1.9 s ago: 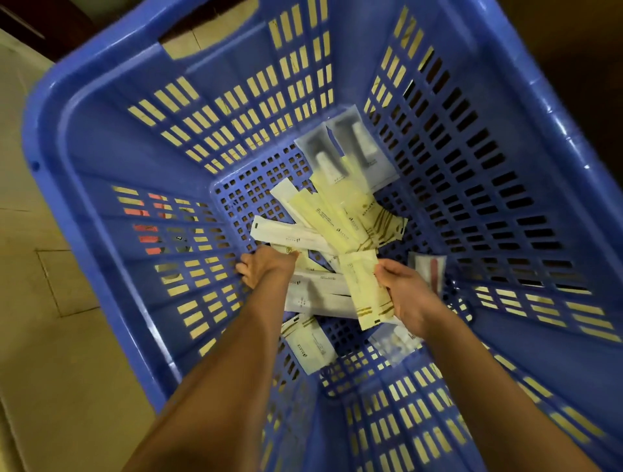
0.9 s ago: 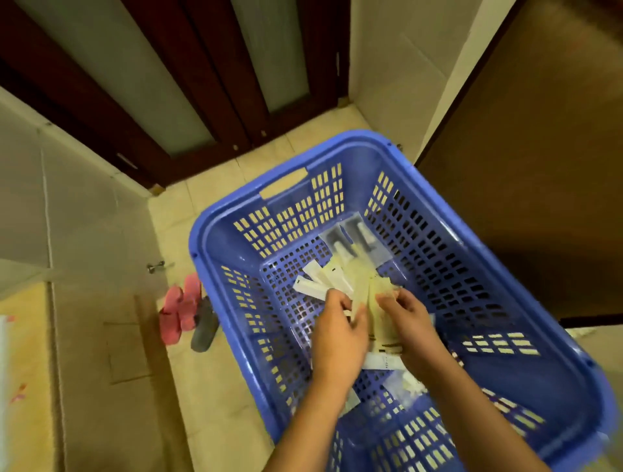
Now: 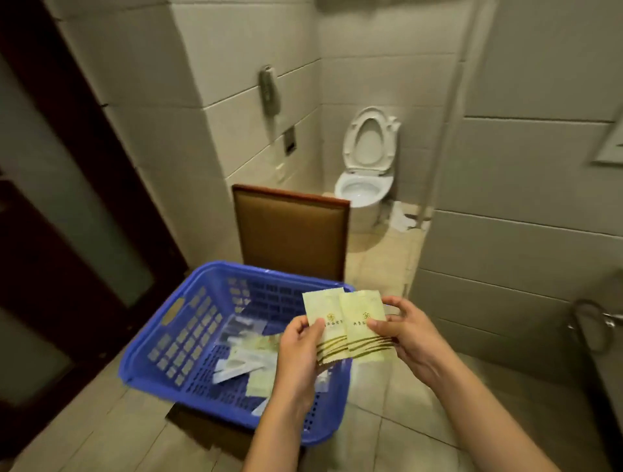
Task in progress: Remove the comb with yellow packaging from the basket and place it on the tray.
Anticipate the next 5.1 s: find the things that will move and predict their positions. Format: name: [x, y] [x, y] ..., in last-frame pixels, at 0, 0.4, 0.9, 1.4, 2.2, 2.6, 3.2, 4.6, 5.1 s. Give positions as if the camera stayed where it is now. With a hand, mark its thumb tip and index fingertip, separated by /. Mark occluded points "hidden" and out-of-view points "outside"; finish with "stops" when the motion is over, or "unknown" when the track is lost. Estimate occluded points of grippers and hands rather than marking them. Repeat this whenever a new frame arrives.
small yellow striped sachets: [347, 326] outside hidden hidden hidden hidden hidden hidden hidden
left hand: [322, 320]/[329, 322] outside unknown
right hand: [364, 326]/[369, 299] outside unknown

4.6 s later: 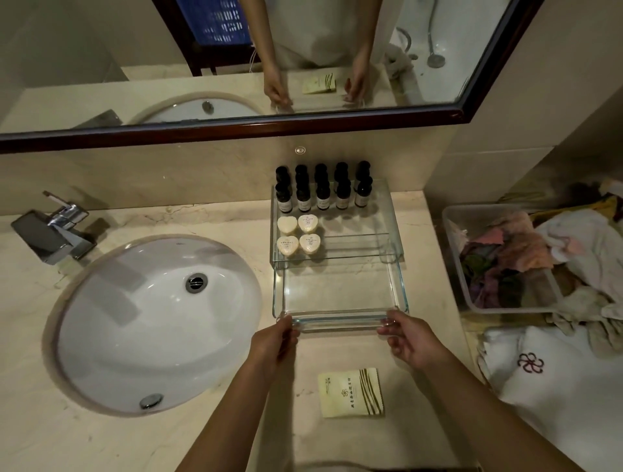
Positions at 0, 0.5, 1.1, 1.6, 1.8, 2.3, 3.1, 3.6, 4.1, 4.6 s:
small yellow striped sachets: [350, 393] [350, 393] [350, 393] [356, 393] [352, 353] [314, 285] [308, 280] [304, 287] [304, 287] hidden
clear acrylic drawer tray: [339, 287] [342, 307] [344, 310] [344, 310] [344, 310] [344, 310] [344, 310] [344, 310] [344, 310] hidden
left hand: [292, 317]/[299, 328] [295, 346]/[297, 357] [310, 391]/[303, 400] [337, 409]/[334, 416] [327, 363]/[329, 367] [293, 288]/[286, 279] [292, 316]/[292, 303] [275, 328]/[277, 313] [214, 457]/[200, 429] outside
right hand: [385, 312]/[380, 323] [390, 338]/[387, 348] [388, 380]/[391, 392] [365, 402]/[366, 392] [361, 359]/[361, 355] [333, 288]/[333, 297] [328, 289]/[329, 287] [346, 291]/[348, 285] [291, 345]/[283, 330] outside

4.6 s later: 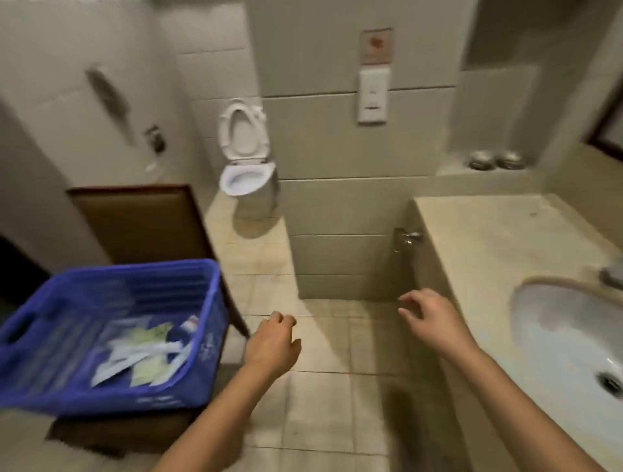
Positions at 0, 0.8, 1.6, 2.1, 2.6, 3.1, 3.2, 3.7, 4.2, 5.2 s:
small yellow striped sachets: hidden [143, 371] [143, 371] [145, 378] [143, 351] [164, 323] [167, 322] [172, 325] [154, 306] [15, 264]
left hand: [298, 332]/[294, 314] outside [114, 370]/[105, 378] [136, 375]/[131, 386] [129, 343]/[132, 345] [168, 375]/[178, 370] [169, 376]/[179, 370] [165, 383]/[173, 377] [129, 337]/[143, 326] outside
right hand: [399, 306]/[397, 297] [103, 358]/[109, 352] [158, 350]/[159, 352] [146, 390]/[151, 369] [142, 353]/[144, 352] [163, 319]/[161, 318] [166, 317]/[164, 318] [173, 319]/[172, 318] [154, 301]/[153, 304] [20, 246]/[13, 253]

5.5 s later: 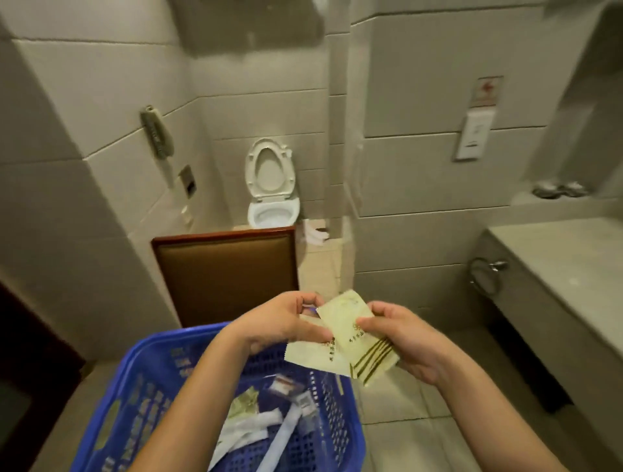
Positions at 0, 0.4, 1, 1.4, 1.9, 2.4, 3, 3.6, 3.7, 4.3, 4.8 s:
small yellow striped sachets: [346, 339] [601, 324] outside outside outside outside outside outside outside outside outside
left hand: [330, 337]/[336, 318] [593, 327]/[597, 329] outside outside outside outside outside outside outside outside outside
right hand: [354, 319]/[346, 316] outside/[617, 316] outside outside outside outside outside outside outside outside outside

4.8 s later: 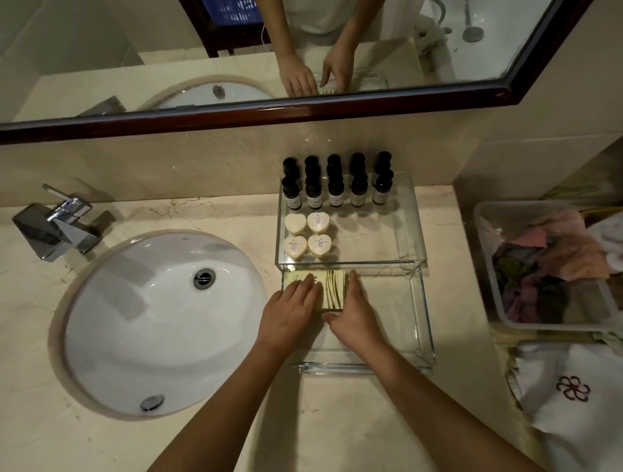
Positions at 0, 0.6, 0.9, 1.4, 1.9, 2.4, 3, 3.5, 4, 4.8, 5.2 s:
left hand: [308, 324]/[313, 284] [310, 325]/[309, 291] [309, 330]/[308, 293] [279, 317]/[264, 302] outside unknown
right hand: [323, 311]/[352, 265] [316, 313]/[345, 279] [315, 312]/[337, 276] [344, 311]/[342, 288] outside unknown

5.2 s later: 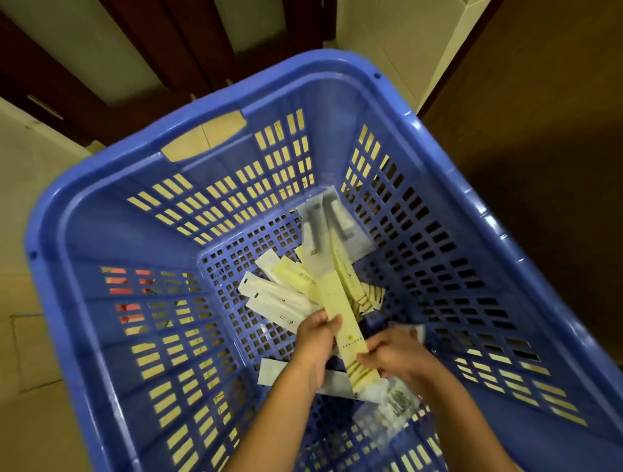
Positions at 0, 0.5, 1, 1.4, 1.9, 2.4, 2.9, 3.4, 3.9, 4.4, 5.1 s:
long yellow comb packets: [343, 326] [287, 326] [308, 314] [317, 330] [334, 369] hidden hidden hidden hidden hidden hidden
left hand: [340, 317]/[348, 315] [285, 296]/[267, 299] [310, 311]/[303, 301] [311, 319]/[312, 311] [303, 365]/[324, 347] unknown
right hand: [355, 358]/[362, 366] [331, 305]/[343, 287] [332, 315]/[332, 317] [337, 342]/[323, 346] [353, 418]/[336, 414] unknown

